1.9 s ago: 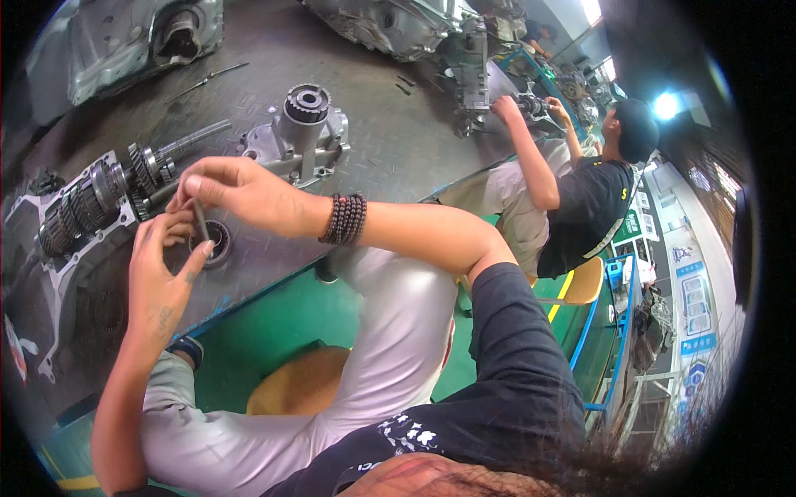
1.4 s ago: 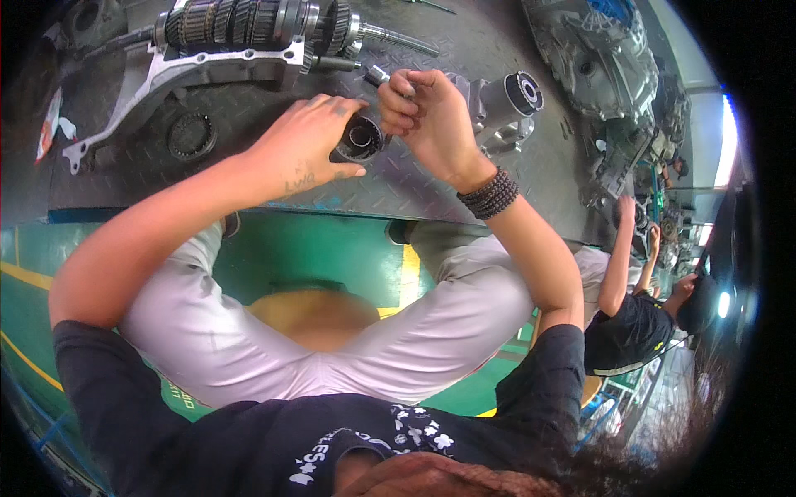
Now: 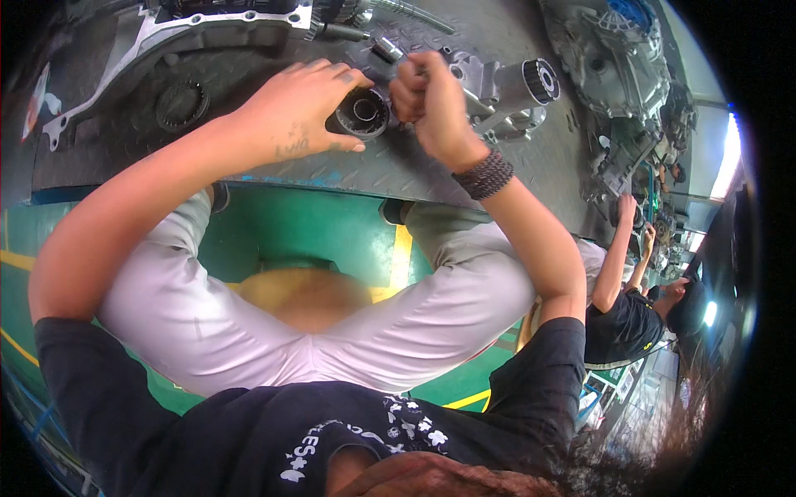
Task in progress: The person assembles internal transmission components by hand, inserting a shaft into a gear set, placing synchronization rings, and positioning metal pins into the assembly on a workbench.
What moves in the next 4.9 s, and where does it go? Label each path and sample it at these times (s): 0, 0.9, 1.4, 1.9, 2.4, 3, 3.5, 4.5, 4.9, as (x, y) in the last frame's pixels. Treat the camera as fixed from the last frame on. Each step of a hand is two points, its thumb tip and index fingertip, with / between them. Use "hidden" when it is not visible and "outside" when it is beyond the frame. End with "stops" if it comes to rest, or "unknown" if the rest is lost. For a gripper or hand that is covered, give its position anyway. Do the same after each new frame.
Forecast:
right hand: (424, 43)/(436, 83) (513, 27)/(510, 64) (478, 37)/(483, 80) (489, 35)/(477, 67) (464, 45)/(449, 63) (473, 101)/(463, 79) (468, 89)/(484, 76) (460, 94)/(474, 84) (472, 91)/(476, 76)

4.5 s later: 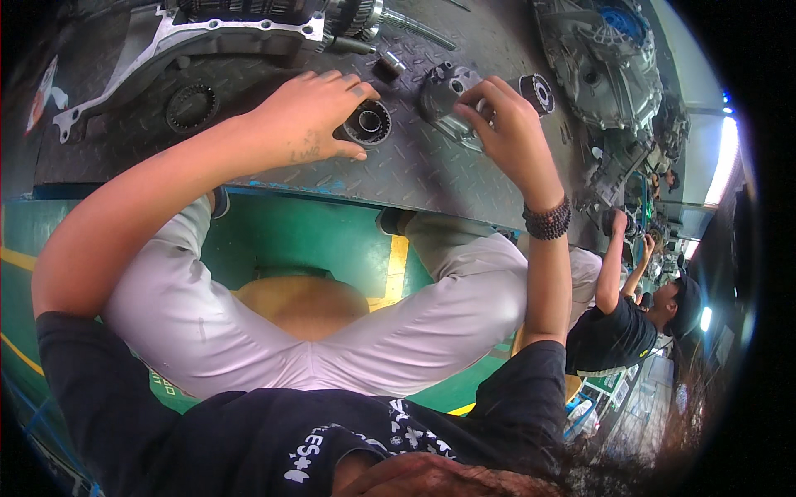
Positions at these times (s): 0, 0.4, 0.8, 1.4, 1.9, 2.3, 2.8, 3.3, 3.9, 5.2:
slim metal pin with a shaped head: (480, 106) (471, 98) (480, 111) outside outside outside outside outside outside outside
right hand: (457, 107)/(470, 98) (468, 104)/(472, 90) (468, 104)/(473, 97) outside outside outside outside outside outside outside

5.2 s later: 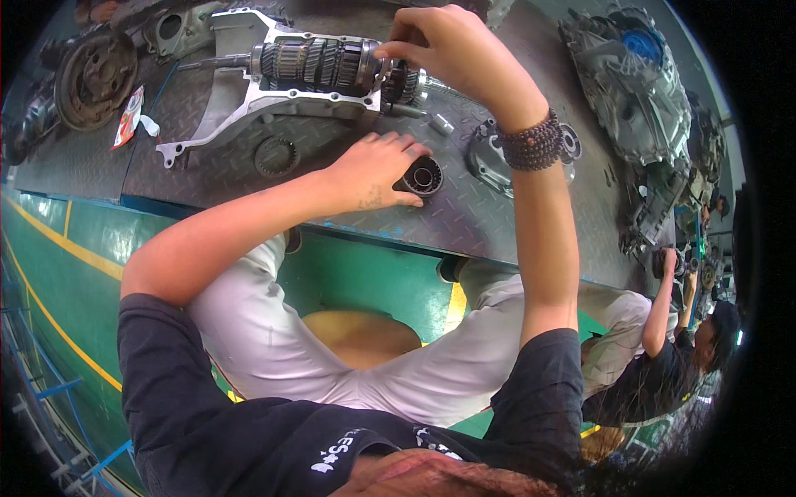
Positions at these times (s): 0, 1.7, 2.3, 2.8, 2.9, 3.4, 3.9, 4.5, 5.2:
right hand: (394, 46)/(407, 41) (376, 38)/(396, 37) (375, 41)/(404, 48) (385, 53)/(401, 43) (382, 49)/(408, 42) (380, 47)/(414, 41) (385, 46)/(420, 39) (407, 62)/(415, 45) (401, 56)/(404, 43)

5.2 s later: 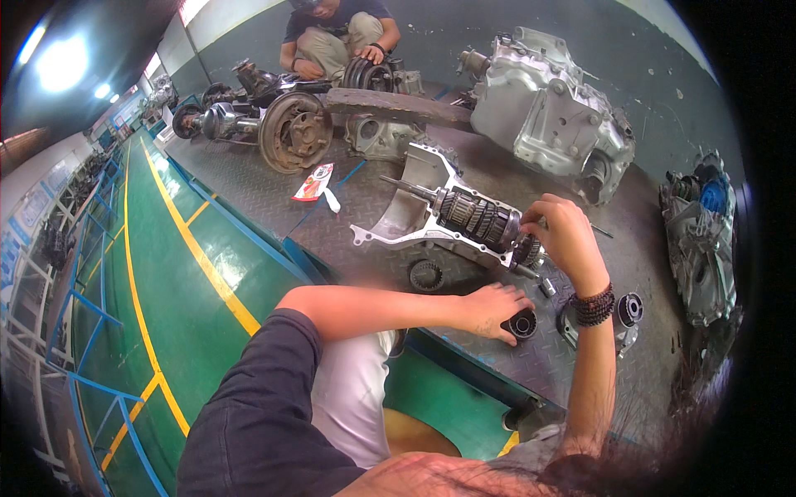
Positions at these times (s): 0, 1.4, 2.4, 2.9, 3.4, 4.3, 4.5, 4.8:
slim metal pin with a shaped head: (519, 239) (535, 239) (539, 235) (542, 238) (537, 234) (535, 240) (532, 240) (542, 241)
left hand: (509, 343)/(529, 302) (533, 340)/(549, 303) stops
right hand: (529, 227)/(532, 217) (549, 226)/(547, 218) (551, 224)/(555, 217) (548, 221)/(559, 222) (547, 207)/(559, 214) (545, 223)/(548, 217) (543, 221)/(543, 220) (550, 222)/(563, 224)

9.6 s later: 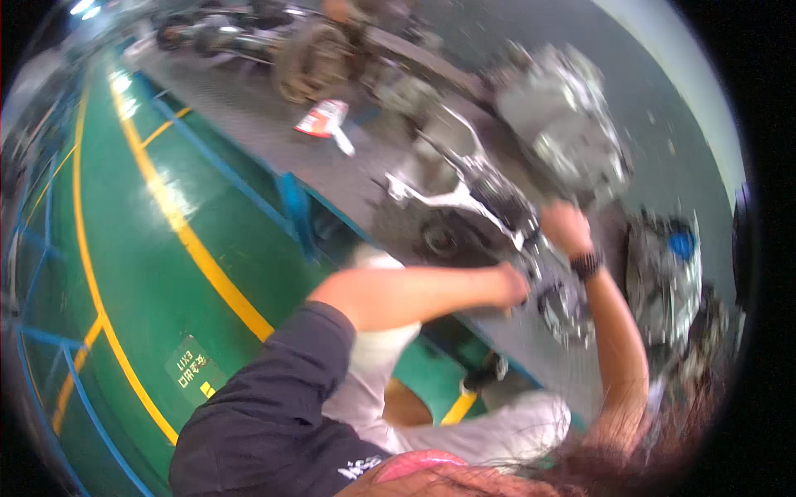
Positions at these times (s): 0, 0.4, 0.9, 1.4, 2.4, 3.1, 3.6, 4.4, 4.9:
slim metal pin with a shaped head: (539, 231) (536, 230) (527, 231) (531, 231) (530, 230) (532, 226) (527, 221) stops
left hand: (507, 320)/(520, 300) (503, 316)/(526, 288) (500, 313)/(524, 286) (501, 314)/(525, 286) (501, 315)/(525, 285) (549, 225)/(544, 203) (542, 219)/(530, 206) (545, 221)/(531, 208) (542, 223)/(536, 208)
right hand: (555, 221)/(559, 225) (550, 226)/(554, 220) (542, 219)/(546, 222) (545, 222)/(547, 216) (540, 205)/(553, 209) (531, 279)/(531, 273) (431, 357)/(432, 353) (429, 349)/(427, 346) (437, 346)/(437, 343)

